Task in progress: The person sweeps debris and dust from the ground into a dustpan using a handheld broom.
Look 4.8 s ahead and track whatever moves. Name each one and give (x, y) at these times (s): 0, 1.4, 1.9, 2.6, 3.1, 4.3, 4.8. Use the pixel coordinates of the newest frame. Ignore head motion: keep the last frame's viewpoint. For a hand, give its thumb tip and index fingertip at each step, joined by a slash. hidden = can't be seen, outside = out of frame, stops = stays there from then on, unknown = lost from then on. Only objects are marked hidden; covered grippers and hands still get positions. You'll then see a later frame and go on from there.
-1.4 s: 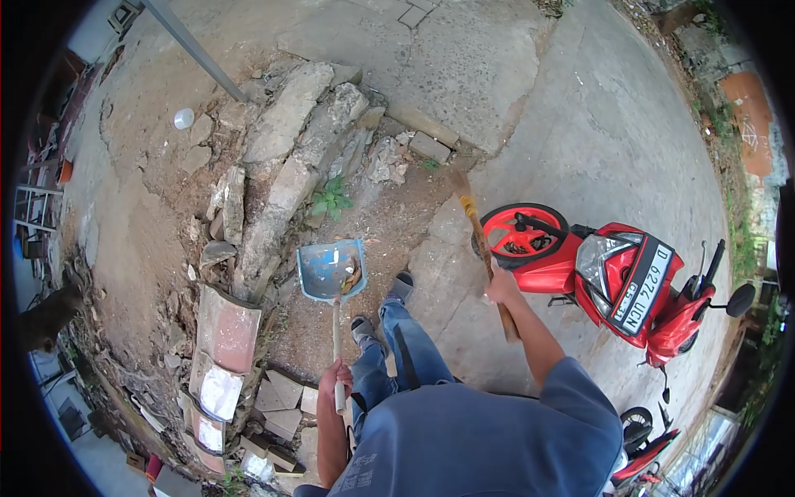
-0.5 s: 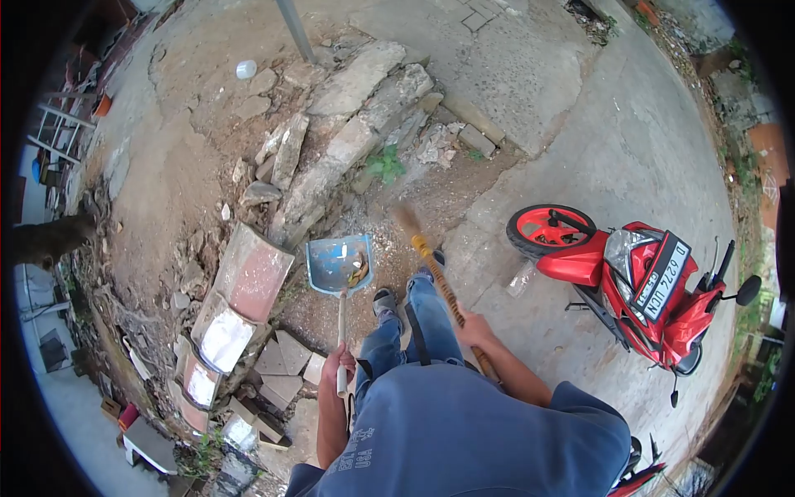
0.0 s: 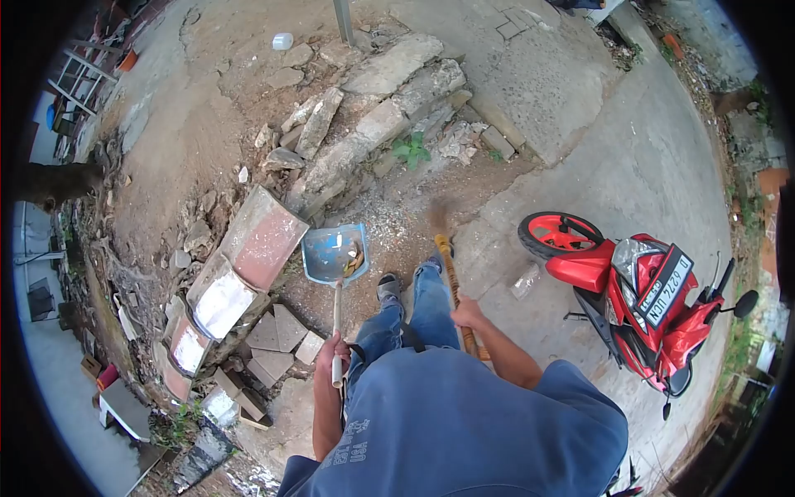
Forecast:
blue long-handled dustpan: (337, 265) (324, 287) (321, 307) (340, 292) (334, 292) (328, 335) (310, 336)
stick broom with orange handle: (448, 265) (436, 266) (433, 256) (440, 230) (443, 243) (396, 274) (388, 276)
left hand: (335, 331)/(336, 341) (329, 341)/(334, 352) (327, 351)/(331, 360) (336, 350)/(340, 358) (344, 345)/(347, 351) (353, 373)/(358, 378) (340, 373)/(344, 377)
right hand: (457, 311)/(464, 289) (463, 318)/(464, 290) (445, 299)/(451, 278) (453, 270)/(461, 253) (463, 293)/(468, 272) (429, 296)/(425, 276) (442, 306)/(433, 281)

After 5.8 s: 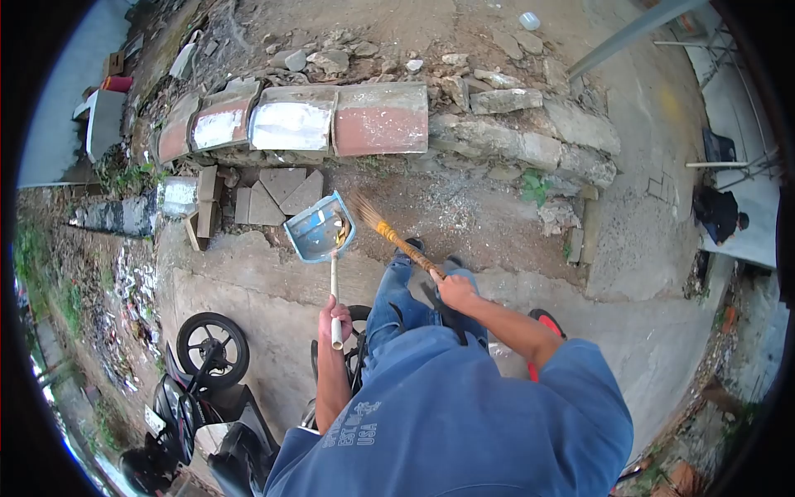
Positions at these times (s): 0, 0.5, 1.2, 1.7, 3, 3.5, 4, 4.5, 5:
blue long-handled dustpan: (324, 237) (345, 260) (292, 294) (313, 293) (327, 271) (297, 273) (296, 277) (294, 266) (265, 293)
stick broom with orange handle: (404, 245) (486, 275) (394, 291) (463, 303) (467, 312) (369, 282) (414, 291) (400, 295) (391, 267)
left hand: (329, 296)/(332, 309) (350, 323)/(356, 338) (317, 356)/(323, 369) (322, 347)/(325, 361) (312, 324)/(338, 340) (302, 341)/(321, 359) (298, 334)/(317, 354) (295, 344)/(312, 366) (281, 364)/(301, 377)
right hand: (444, 287)/(436, 271) (517, 315)/(510, 299) (432, 311)/(437, 301) (499, 344)/(508, 342) (501, 344)/(509, 342) (417, 313)/(425, 311) (452, 323)/(456, 319) (448, 332)/(460, 331) (428, 304)/(438, 303)

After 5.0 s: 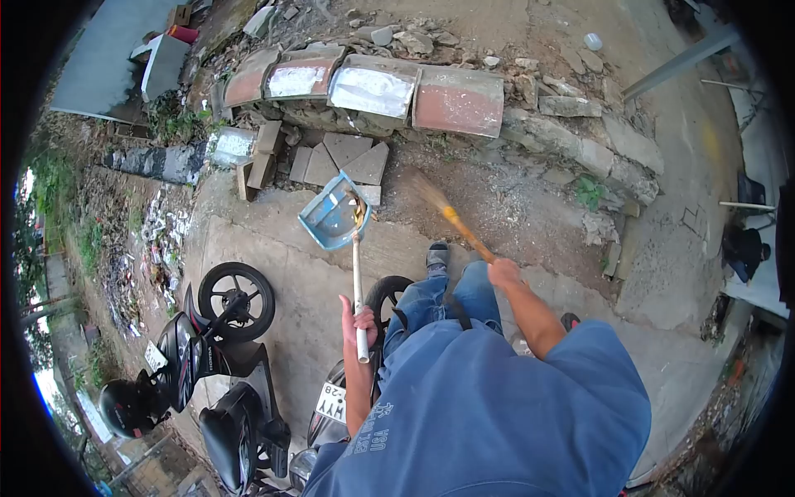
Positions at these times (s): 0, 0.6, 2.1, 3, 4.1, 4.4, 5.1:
blue long-handled dustpan: (340, 222) (354, 212) (448, 219) (384, 237) (373, 257) (365, 269) (356, 286)
stick broom with orange handle: (461, 226) (441, 219) (504, 273) (494, 263) (485, 255) (478, 259) hidden
left hand: (338, 298)/(357, 314) (345, 292)/(365, 309) (412, 248)/(409, 274) (401, 270)/(398, 278) (401, 274)/(398, 282) (397, 282)/(396, 289) (395, 289)/(395, 291)
right hand: (491, 266)/(498, 268) (470, 257)/(478, 260) (506, 309)/(513, 308) (498, 307)/(509, 303) (503, 290)/(511, 292) (495, 280)/(502, 281) (484, 266)/(493, 265)

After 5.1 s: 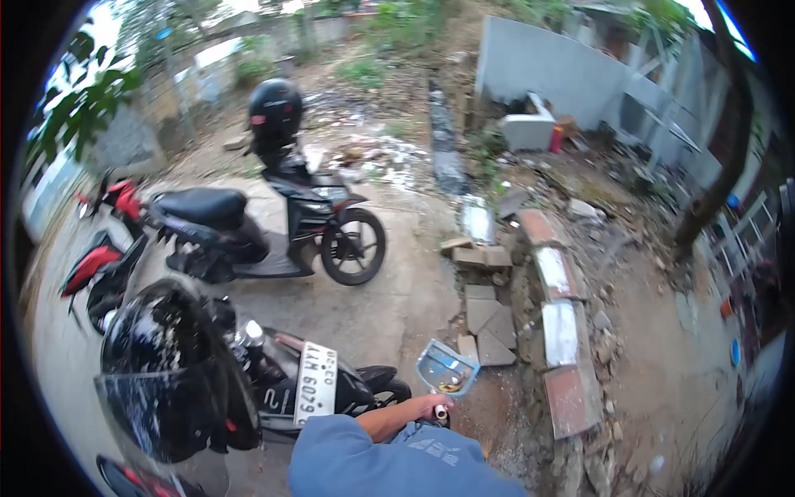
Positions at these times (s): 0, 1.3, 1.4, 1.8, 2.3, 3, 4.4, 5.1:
blue long-handled dustpan: (447, 374) (524, 408) (525, 409) (514, 420) (505, 423) (506, 425) (501, 427) (510, 441)
left hand: (452, 405)/(450, 405) (489, 437)/(487, 439) (490, 437)/(487, 439) (491, 437)/(487, 439) (493, 443)/(487, 446) (494, 445)/(486, 450) (494, 439)/(482, 446) (494, 426)/(480, 434)
right hand: (483, 463)/(481, 470) outside outside outside outside outside stops

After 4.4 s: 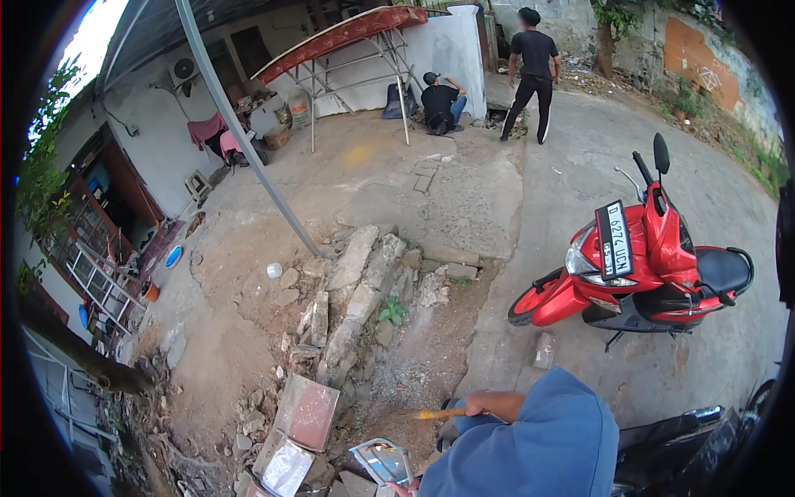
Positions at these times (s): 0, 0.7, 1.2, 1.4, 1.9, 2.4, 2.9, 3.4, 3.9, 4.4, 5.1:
blue long-handled dustpan: (385, 465) (382, 444) (385, 446) (373, 444) (369, 458) (356, 451) (357, 451) (350, 468) (358, 488) outside hidden
stick broom with orange handle: (434, 414) (433, 411) (432, 411) (420, 414) (431, 400) (408, 373) (424, 376) (431, 378) hidden hidden hidden
left hand: (396, 457)/(410, 454) (391, 466)/(408, 465) (388, 470)/(410, 464) (387, 470)/(410, 473) (394, 479)/(415, 476) (386, 480)/(407, 479) (387, 481)/(411, 479) (387, 482)/(408, 490) (391, 487)/(410, 485) outside outside
right hand: (468, 413)/(477, 411) (468, 411)/(477, 412) (465, 411)/(470, 411) (453, 417)/(459, 417) (464, 394)/(467, 389) (447, 375)/(443, 365) (466, 376)/(461, 367) (457, 376)/(462, 376) unknown

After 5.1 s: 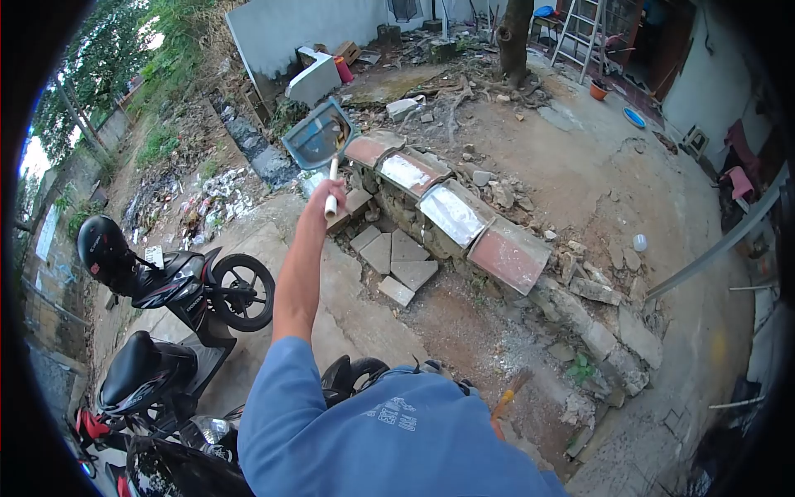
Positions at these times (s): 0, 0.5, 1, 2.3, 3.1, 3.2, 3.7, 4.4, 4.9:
blue long-handled dustpan: (323, 143) (318, 142) (365, 203) (487, 339) (493, 349) (497, 349) (492, 340) (469, 329) (474, 326)
stick broom with orange handle: hidden hidden (508, 398) (540, 406) (554, 404) (548, 400) (546, 406) (535, 399) (513, 375)
left hand: (342, 180)/(338, 184) (334, 161)/(332, 165) (357, 255)/(353, 257) (446, 372)/(442, 371) (456, 383)/(451, 382) (457, 382)/(452, 381) (452, 372)/(449, 371) (436, 362)/(433, 361) (430, 356)/(428, 355)

